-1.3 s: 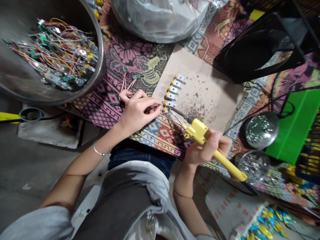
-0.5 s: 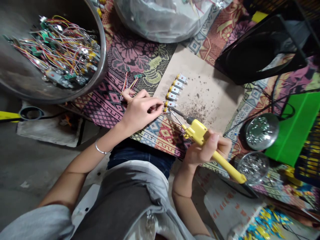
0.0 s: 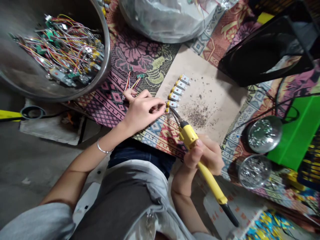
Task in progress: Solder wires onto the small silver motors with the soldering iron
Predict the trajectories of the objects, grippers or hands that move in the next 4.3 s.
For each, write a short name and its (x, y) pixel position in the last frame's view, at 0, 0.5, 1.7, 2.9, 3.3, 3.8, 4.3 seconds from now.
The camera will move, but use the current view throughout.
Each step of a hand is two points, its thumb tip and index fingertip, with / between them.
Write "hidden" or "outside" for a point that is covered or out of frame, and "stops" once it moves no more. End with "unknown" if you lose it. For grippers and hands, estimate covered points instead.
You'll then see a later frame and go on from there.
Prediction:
yellow soldering iron: (193, 143) (196, 142) (213, 143) (216, 145) (216, 145) (217, 144) (219, 143)
small silver motor with yellow cap: (171, 104) (171, 104) (171, 104) (171, 111) stops
bunch of wires with small green circuit boards: (132, 83) (133, 84) (133, 83) (128, 86) (127, 86) (126, 85) (150, 69)
left hand: (163, 104)/(164, 106) (163, 104)/(164, 106) (163, 104)/(164, 106) (159, 110)/(160, 94) (136, 87)/(146, 92) (136, 66)/(139, 69) (149, 77)/(155, 65)
right hand: (192, 147)/(192, 145) (201, 147)/(198, 144) (230, 151)/(218, 152) (235, 152)/(221, 151) (236, 150)/(222, 150) (239, 149)/(226, 148) (241, 149)/(228, 147)

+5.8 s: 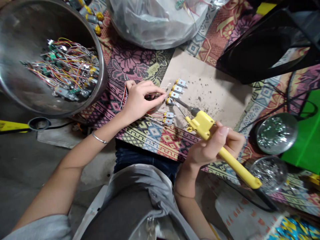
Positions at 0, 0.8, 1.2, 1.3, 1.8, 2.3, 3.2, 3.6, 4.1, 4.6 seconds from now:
yellow soldering iron: (207, 129) (205, 128) (205, 128) (205, 128) (204, 125) (205, 125) (214, 132) (214, 137) (207, 136) (204, 136)
left hand: (164, 93)/(164, 97) (165, 95)/(164, 97) (165, 95)/(166, 98) (165, 95)/(166, 97) (166, 95)/(165, 98) (165, 93)/(164, 98) (165, 94)/(165, 95) (163, 101)/(165, 100) (162, 101)/(163, 98) (167, 102)/(165, 99)
right hand: (225, 129)/(216, 132) (221, 127)/(212, 131) (220, 128)/(213, 132) (220, 127)/(213, 132) (216, 122)/(210, 130) (218, 117)/(211, 130) (231, 136)/(222, 136) (234, 139)/(222, 141) (220, 139)/(212, 140) (219, 138)/(211, 140)

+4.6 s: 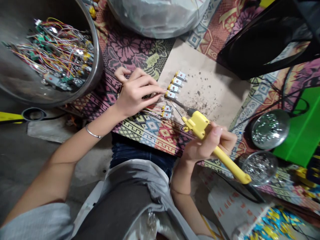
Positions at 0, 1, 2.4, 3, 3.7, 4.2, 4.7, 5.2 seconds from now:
yellow soldering iron: (203, 129) (201, 127) (200, 137) (207, 138) (208, 138) (205, 136) (223, 124) (222, 111)
small silver motor with yellow cap: (170, 95) (170, 95) (170, 95) (171, 96) (170, 105) stops
bunch of wires with small green circuit boards: (121, 89) (121, 88) (121, 87) (122, 84) (118, 85) (123, 89) (152, 76) (154, 79)
left hand: (166, 95)/(164, 92) (162, 93)/(164, 93) (161, 94)/(164, 93) (168, 104)/(173, 93) (117, 84)/(135, 74) (125, 89)/(136, 92) (157, 76)/(162, 74) (161, 83)/(165, 79)
right hand: (218, 130)/(209, 133) (216, 128)/(207, 132) (208, 141)/(205, 140) (220, 144)/(213, 141) (223, 143)/(213, 140) (220, 140)/(211, 137) (251, 128)/(230, 127) (251, 110)/(235, 114)

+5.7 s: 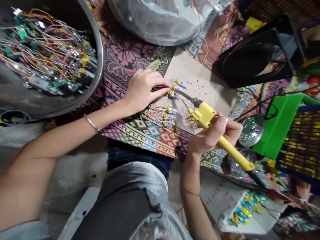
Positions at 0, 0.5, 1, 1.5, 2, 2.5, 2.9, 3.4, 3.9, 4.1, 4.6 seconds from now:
yellow soldering iron: (210, 119) (209, 119) (210, 119) (209, 119) (211, 115) (214, 124) (212, 124) (208, 120) (209, 118) (210, 118) (221, 122)
right hand: (224, 119)/(216, 123) (226, 118)/(218, 124) (230, 119)/(219, 125) (227, 117)/(218, 124) (231, 107)/(221, 121) (234, 119)/(222, 126) (231, 124)/(219, 131) (225, 118)/(215, 126) (226, 116)/(217, 122) (226, 112)/(218, 120) (238, 122)/(228, 127)

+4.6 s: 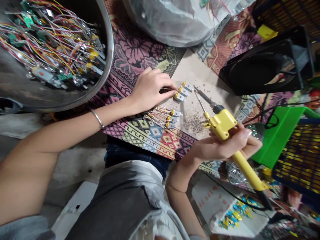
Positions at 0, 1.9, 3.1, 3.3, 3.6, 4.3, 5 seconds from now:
yellow soldering iron: (226, 130) (221, 131) (218, 132) (218, 132) (214, 136) (209, 133) (208, 132)
left hand: (175, 91)/(176, 92) (179, 83)/(173, 84) (177, 80)/(175, 81) (175, 87)/(176, 84) (174, 91)/(176, 93) (174, 94)/(176, 95) (173, 96)/(175, 96)
right hand: (244, 132)/(233, 136) (242, 135)/(226, 134) (239, 134)/(225, 137) (241, 135)/(226, 137) (235, 137)/(221, 139) (226, 135)/(214, 138) (225, 134)/(213, 137)

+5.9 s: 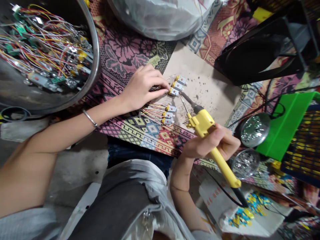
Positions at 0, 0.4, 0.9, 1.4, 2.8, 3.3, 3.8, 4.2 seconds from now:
yellow soldering iron: (206, 129) (202, 127) (195, 128) (194, 132) (220, 134) (222, 133) (220, 131) (219, 130)
bunch of wires with small green circuit boards: (157, 88) (156, 88) (157, 88) (156, 87) (152, 93) stops
small circuit board with thin wires: hidden hidden hidden hidden hidden outside (156, 7) (154, 31)
left hand: (167, 91)/(168, 90) (166, 91)/(168, 91) (167, 91)/(168, 91) (167, 90)/(168, 90) (169, 50)/(161, 69) outside (181, 9)/outside (142, 28)/(154, 29)
right hand: (219, 133)/(211, 134) (214, 129)/(206, 132) (204, 130)/(200, 132) (198, 136)/(194, 133) (227, 130)/(222, 126) (241, 138)/(226, 130) unknown

